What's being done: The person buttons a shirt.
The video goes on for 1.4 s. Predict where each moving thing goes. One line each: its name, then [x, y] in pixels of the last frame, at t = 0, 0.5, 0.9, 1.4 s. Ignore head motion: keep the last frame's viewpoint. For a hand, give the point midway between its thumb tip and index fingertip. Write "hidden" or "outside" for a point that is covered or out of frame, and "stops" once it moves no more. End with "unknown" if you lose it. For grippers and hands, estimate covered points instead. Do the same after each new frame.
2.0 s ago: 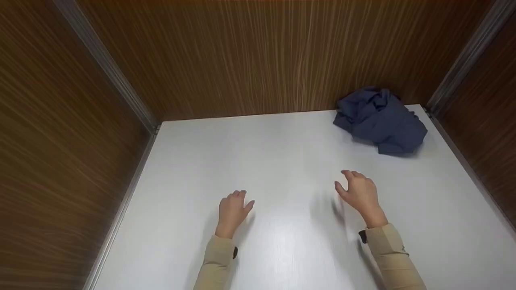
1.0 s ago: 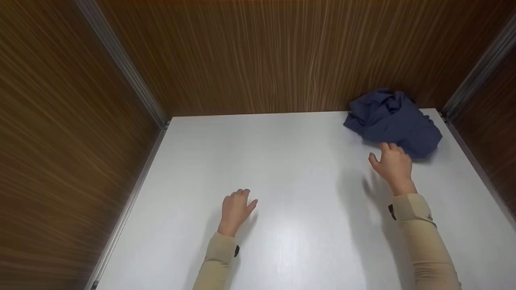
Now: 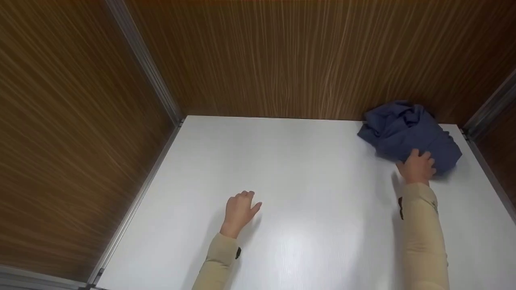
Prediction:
right hand: [410, 157] [405, 159] [413, 166] [413, 168]

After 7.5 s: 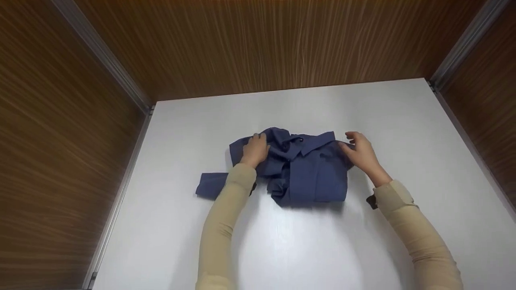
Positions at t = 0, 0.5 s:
left hand: [271, 140] [284, 163]
right hand: [346, 137] [337, 149]

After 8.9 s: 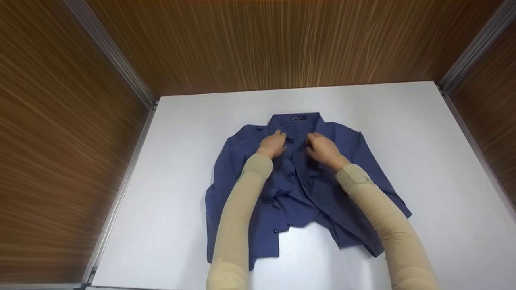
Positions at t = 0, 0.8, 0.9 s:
right hand: [312, 146] [318, 138] [318, 137]

